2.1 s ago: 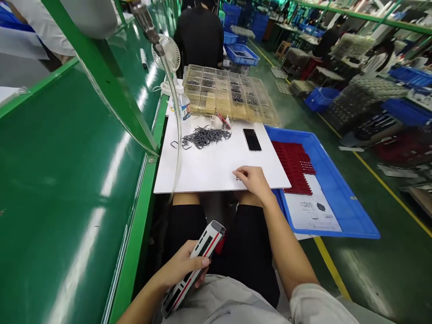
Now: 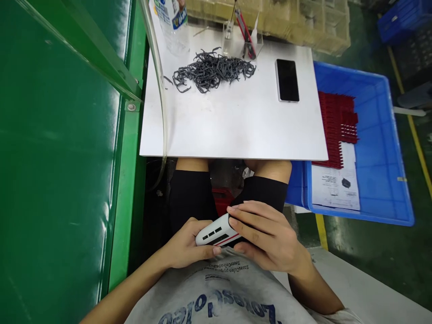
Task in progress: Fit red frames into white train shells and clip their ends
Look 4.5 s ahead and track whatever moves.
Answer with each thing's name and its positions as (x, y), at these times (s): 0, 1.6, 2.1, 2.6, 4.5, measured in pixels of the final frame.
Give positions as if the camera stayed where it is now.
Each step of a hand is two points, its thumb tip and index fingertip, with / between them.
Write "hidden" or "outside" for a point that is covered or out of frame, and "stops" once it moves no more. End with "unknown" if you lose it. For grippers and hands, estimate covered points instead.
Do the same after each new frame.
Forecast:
white train shell with red stripe: (208, 237) hidden (176, 208) (183, 214) (224, 234)
small gray U-shaped clip: (167, 81) (167, 81) (162, 82) (206, 165) hidden
right hand: (236, 247)/(228, 221) (207, 202)/(204, 194) (154, 76)/(159, 81) (203, 156)/(184, 143) unknown

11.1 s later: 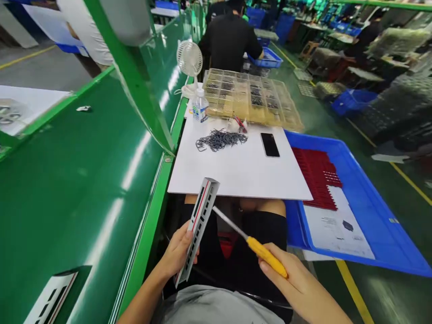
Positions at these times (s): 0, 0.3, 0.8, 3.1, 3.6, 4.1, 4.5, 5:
white train shell with red stripe: (196, 231) (205, 227) (206, 228) hidden hidden (214, 247) (212, 238) (212, 240)
red plastic frame: hidden hidden hidden (325, 202) (378, 202) (257, 179) (245, 176) (243, 178)
yellow-handled screwdriver: (255, 246) (255, 252) (243, 273) hidden hidden hidden hidden hidden
right hand: (257, 262)/(255, 260) (256, 271)/(256, 276) (259, 275)/(258, 279) (313, 205)/(316, 204) (386, 206)/(390, 201) (270, 171)/(267, 172) (259, 167)/(256, 175) (255, 173)/(253, 173)

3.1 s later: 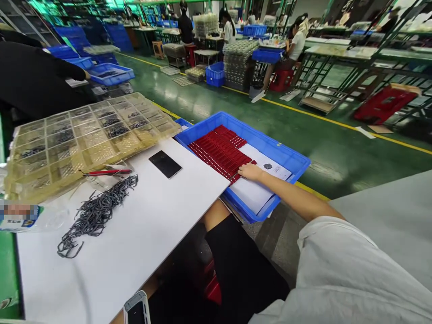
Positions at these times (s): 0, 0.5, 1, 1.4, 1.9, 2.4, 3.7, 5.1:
white train shell with red stripe: hidden hidden outside outside outside outside (150, 230) (142, 238)
red plastic frame: (242, 171) (253, 160) (162, 231) (151, 235) (153, 238) (141, 244) (173, 218) hidden
right hand: (238, 180)/(239, 178) (258, 160)/(257, 154) (166, 211)/(166, 213) (157, 212)/(161, 224) (159, 222)/(159, 222) (154, 224)/(156, 224) (189, 206)/(181, 192) (191, 205)/(186, 197)

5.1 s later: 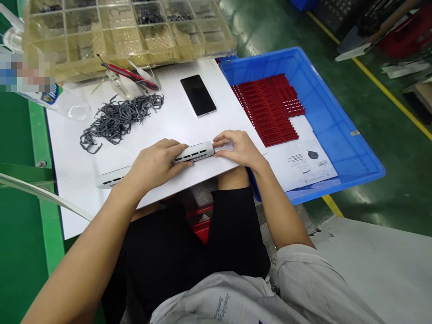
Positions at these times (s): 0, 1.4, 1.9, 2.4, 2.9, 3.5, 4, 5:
white train shell with red stripe: (157, 166) (191, 247) (178, 260) (89, 307) (156, 254) (110, 273) (79, 302) (104, 300)
small gray U-shaped clip: hidden hidden hidden hidden (84, 151) (129, 165) (33, 275) (93, 271)
left hand: (190, 161)/(188, 149) (151, 286)/(154, 252) (128, 319)/(127, 266) (98, 298)/(113, 279) (158, 272)/(160, 242) (108, 290)/(134, 248) (120, 291)/(144, 262) (136, 300)/(147, 281)
right hand: (215, 156)/(213, 144) (229, 235)/(223, 217) (190, 274)/(189, 235) (135, 231)/(145, 224) (88, 155)/(92, 158) (126, 169)/(129, 162) (45, 277)/(15, 278) (99, 290)/(86, 277)

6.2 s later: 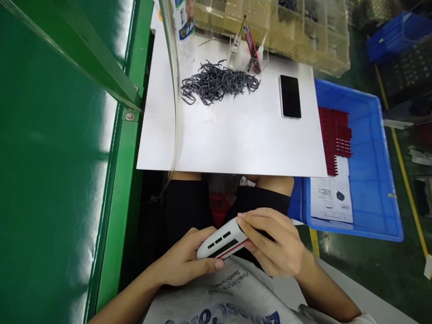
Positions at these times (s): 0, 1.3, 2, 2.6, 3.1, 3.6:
white train shell with red stripe: (213, 247) (182, 279) hidden hidden (186, 222) (198, 227)
small gray U-shaped clip: hidden hidden (252, 80) (255, 112) (246, 123) (236, 190)
left hand: (227, 262)/(223, 254) (119, 293)/(165, 246) unknown
right hand: (246, 239)/(233, 222) (261, 244)/(245, 222) (250, 88)/(244, 79) (256, 110)/(255, 113) (248, 130)/(240, 131) (241, 192)/(237, 181)

